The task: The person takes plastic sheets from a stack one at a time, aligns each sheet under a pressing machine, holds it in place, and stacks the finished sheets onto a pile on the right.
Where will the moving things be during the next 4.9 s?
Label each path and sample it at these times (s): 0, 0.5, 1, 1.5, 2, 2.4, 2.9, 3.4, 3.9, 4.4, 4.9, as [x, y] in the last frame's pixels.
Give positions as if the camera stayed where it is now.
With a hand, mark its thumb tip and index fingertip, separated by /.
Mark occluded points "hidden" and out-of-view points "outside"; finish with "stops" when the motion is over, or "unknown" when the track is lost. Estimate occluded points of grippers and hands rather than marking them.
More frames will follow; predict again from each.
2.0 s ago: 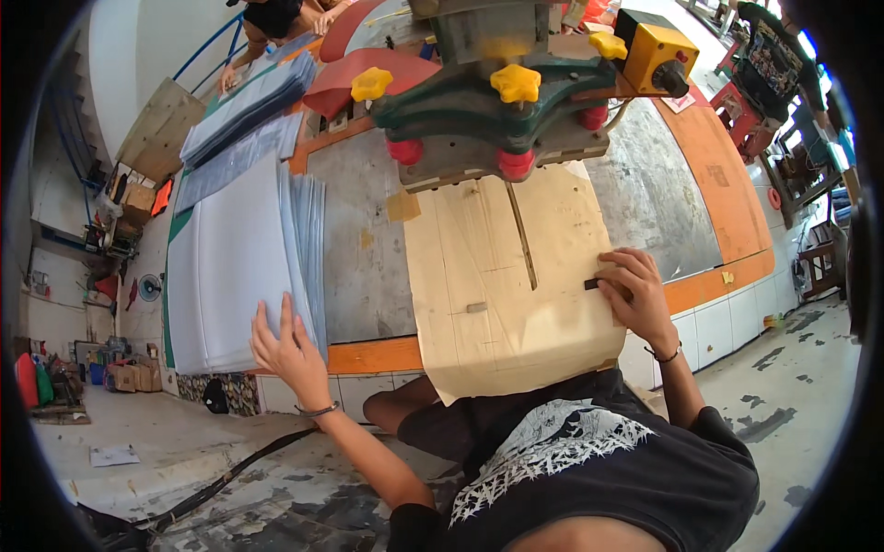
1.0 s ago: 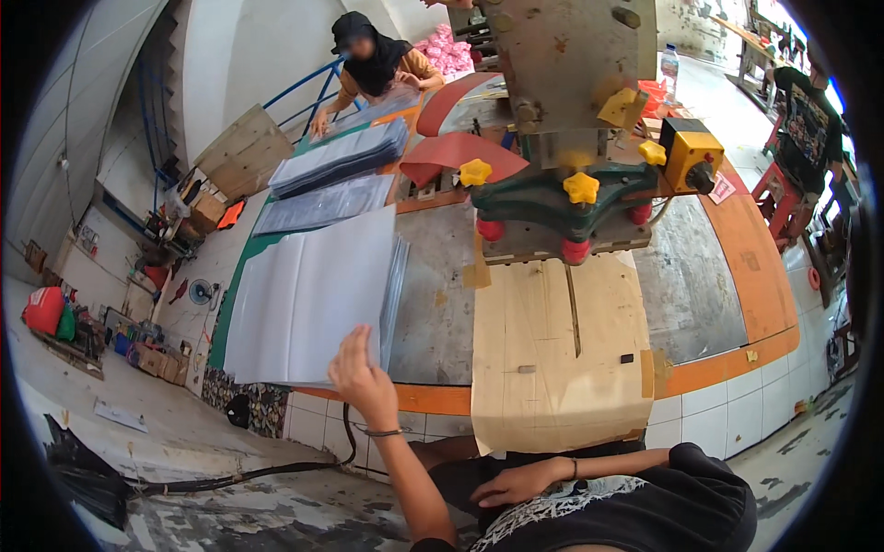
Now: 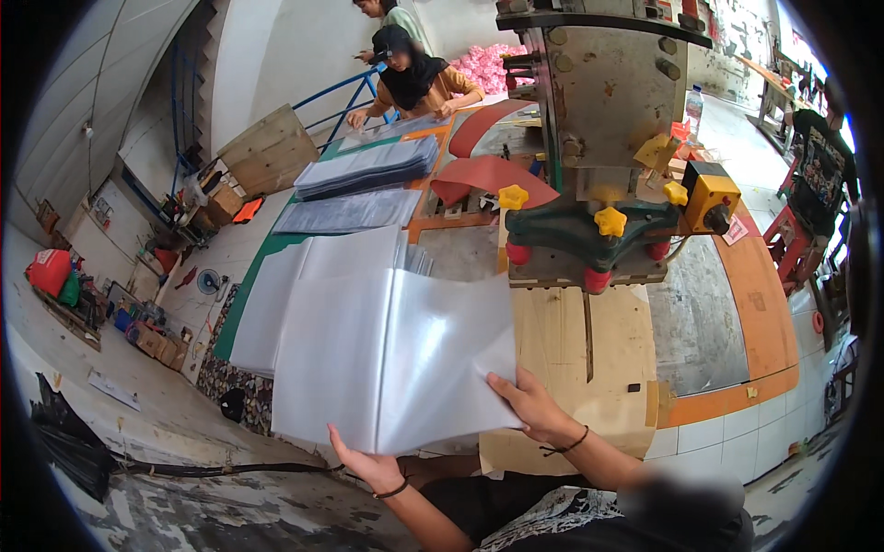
translucent plastic sheet with center fold: [387, 359] [435, 373] [451, 370] [476, 367] [570, 327] [574, 324] [572, 327] [577, 333] [582, 330] [586, 324] [586, 324]
left hand: [329, 422]/[339, 401] [393, 430]/[375, 411] [420, 430]/[397, 416] [419, 424]/[400, 406] [438, 358]/[422, 348] [466, 349]/[452, 338] [453, 353]/[436, 345] [450, 355]/[440, 344] [448, 357]/[442, 345] [449, 357]/[450, 347] [451, 355]/[456, 350]
right hand: [488, 371]/[480, 374] [558, 390]/[545, 383] [576, 409]/[563, 396] [610, 403]/[601, 392] [685, 338]/[685, 325] [686, 337]/[684, 325] [686, 342]/[679, 346] [693, 338]/[684, 346] [698, 336]/[688, 340] stops

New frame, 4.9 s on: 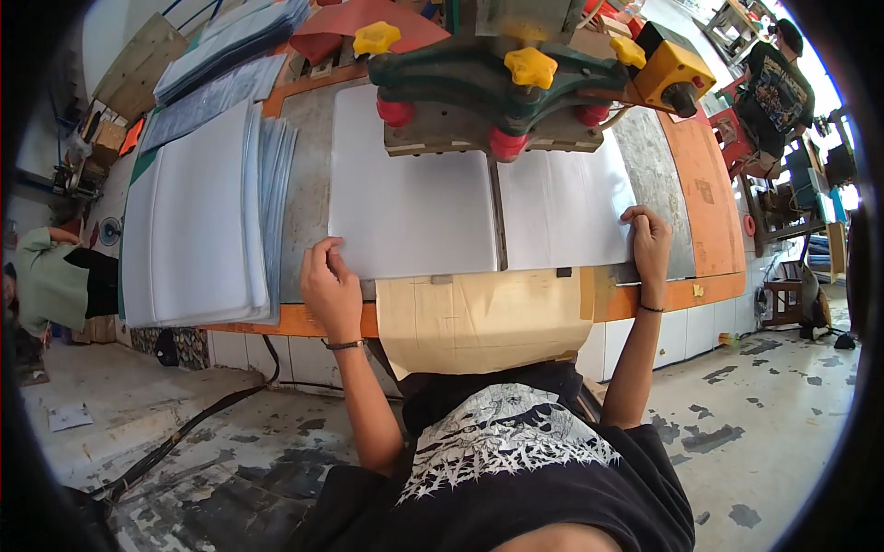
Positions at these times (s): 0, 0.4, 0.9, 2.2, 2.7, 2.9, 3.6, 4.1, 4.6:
left hand: [332, 245]/[337, 237] [331, 245]/[335, 235] [335, 242]/[325, 231] [332, 248]/[335, 239] [336, 249]/[336, 243] [337, 245]/[331, 241] [339, 243]/[332, 234] [345, 247]/[334, 230] [366, 243]/[345, 221]
right hand: [638, 212]/[625, 215] [641, 211]/[628, 212] [644, 208]/[642, 200] [627, 241]/[622, 236] [629, 245]/[625, 240] [627, 241]/[625, 234] [622, 234]/[630, 222] [600, 247]/[620, 221] [599, 251]/[622, 225]

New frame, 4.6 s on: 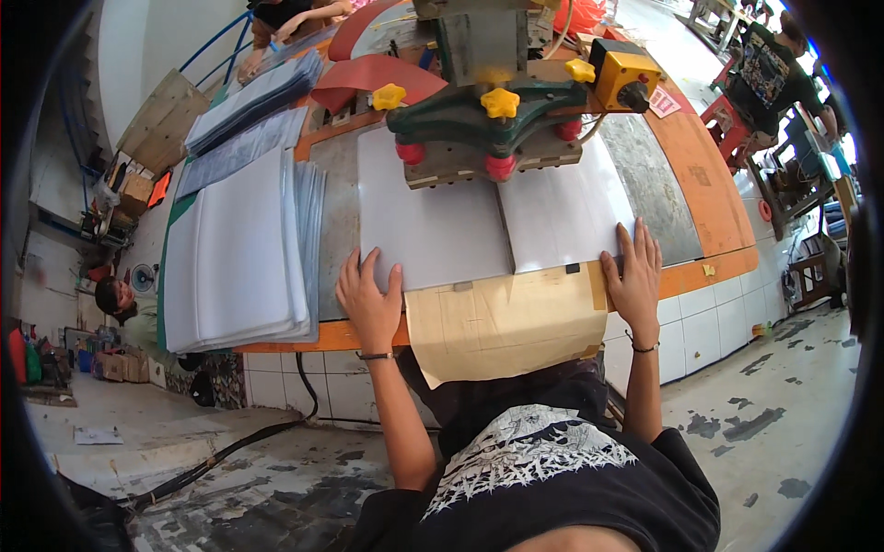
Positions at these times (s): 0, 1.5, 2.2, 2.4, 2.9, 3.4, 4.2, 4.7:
left hand: [395, 265]/[375, 248] [381, 266]/[375, 260] [337, 220]/[329, 220] [338, 214]/[330, 218] [342, 220]/[327, 213] [357, 250]/[353, 247] [386, 273]/[360, 250] [385, 273]/[356, 261]

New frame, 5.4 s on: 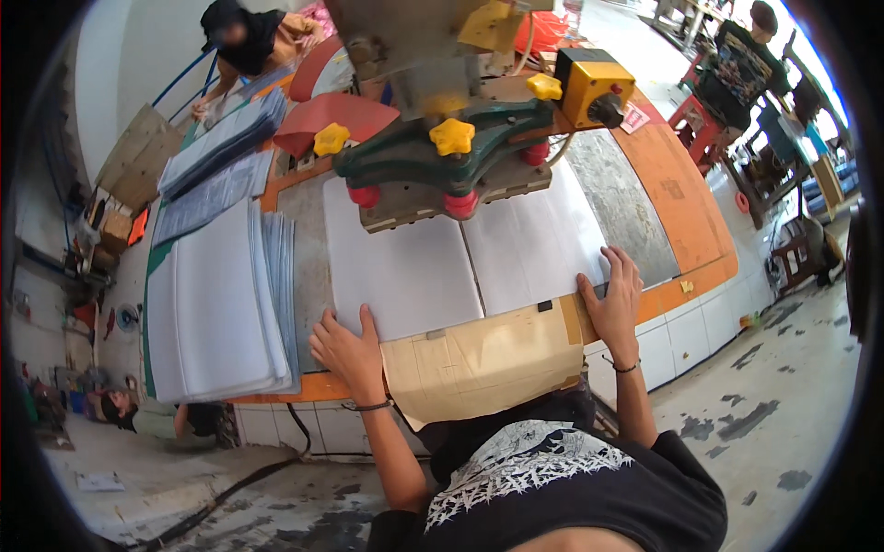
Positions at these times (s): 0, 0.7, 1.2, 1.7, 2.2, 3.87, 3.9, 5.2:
translucent plastic sheet with center fold: [464, 241] [465, 239] [462, 235] [461, 234] [464, 234] [620, 199] [624, 198] [651, 180]
left hand: [363, 306]/[329, 310] [353, 313]/[333, 310] [352, 318]/[333, 312] [350, 320]/[331, 311] [353, 315]/[332, 309] [363, 315]/[354, 311] [362, 316]/[353, 312] [267, 339]/[244, 337]
right hand: [584, 274]/[605, 246] [594, 239]/[613, 244] [593, 251]/[610, 244] [580, 254]/[600, 240] [584, 248]/[606, 232] [692, 204]/[696, 202] [699, 202]/[702, 202] [723, 193]/[725, 188]

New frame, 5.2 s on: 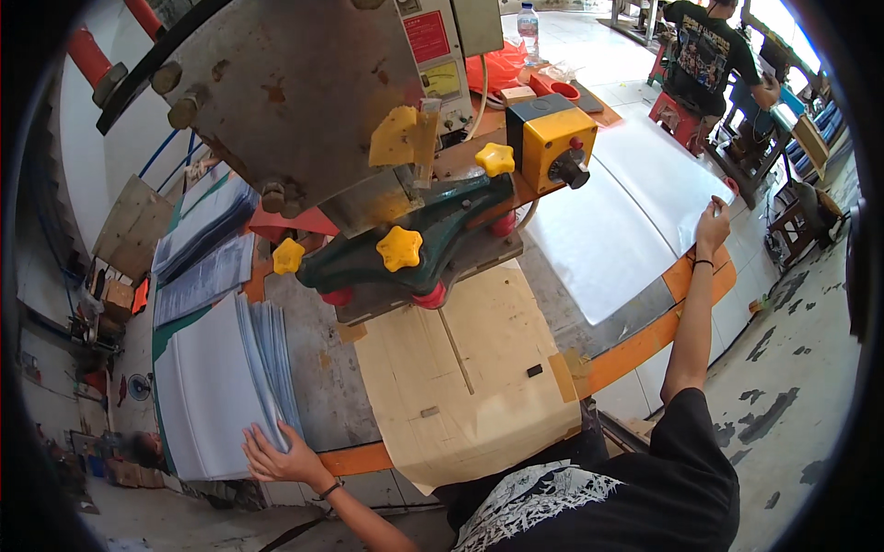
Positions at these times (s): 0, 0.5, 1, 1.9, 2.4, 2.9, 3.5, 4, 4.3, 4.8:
translucent plastic sheet with center fold: [635, 204] [625, 189] [629, 197] stops
translucent plastic sheet with center fold: [204, 392] [204, 392] [199, 410] [241, 432] [286, 447] [329, 448] [411, 378] [446, 314] stops
left hand: [275, 419]/[252, 420] [277, 417]/[254, 419] [242, 424]/[244, 427] [300, 493]/[286, 489] [286, 511]/[287, 491] [308, 517]/[302, 499] [340, 445]/[323, 429] [346, 392]/[330, 383] [355, 384]/[338, 375] [351, 394]/[345, 381]
right hand: [712, 197]/[714, 191] [710, 188]/[715, 182] [700, 244]/[703, 233] [328, 428]/[323, 418] [401, 424]/[395, 421] [477, 440]/[464, 421] [558, 318]/[549, 300] [586, 280]/[586, 264] [594, 278]/[595, 269] [599, 281]/[602, 269]

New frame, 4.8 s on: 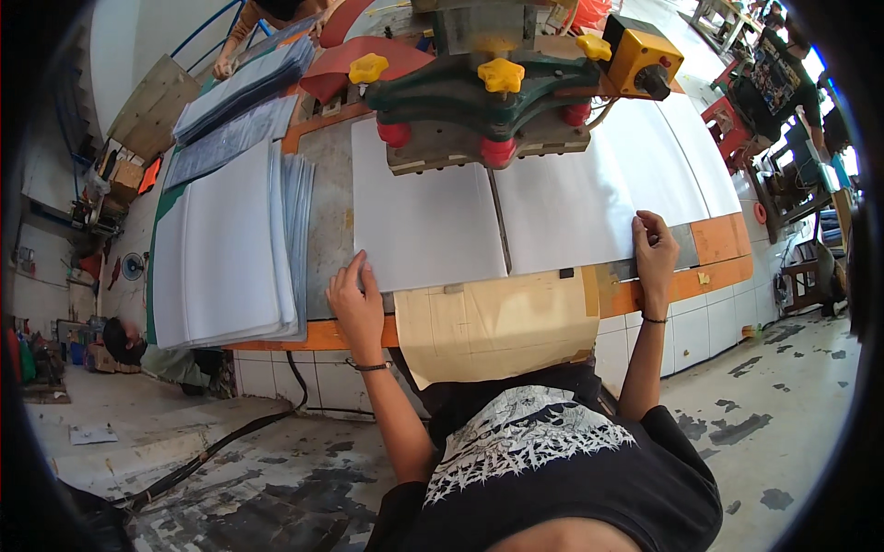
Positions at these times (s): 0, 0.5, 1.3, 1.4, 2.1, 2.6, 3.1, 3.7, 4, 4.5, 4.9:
left hand: [367, 262]/[363, 249] [359, 262]/[357, 248] [358, 263]/[358, 249] [358, 263]/[359, 249] [357, 264]/[359, 251] [357, 262]/[359, 249] [358, 261]/[357, 252] [348, 258]/[348, 251] [345, 263]/[344, 256] [354, 263]/[350, 254] [353, 264]/[345, 250]

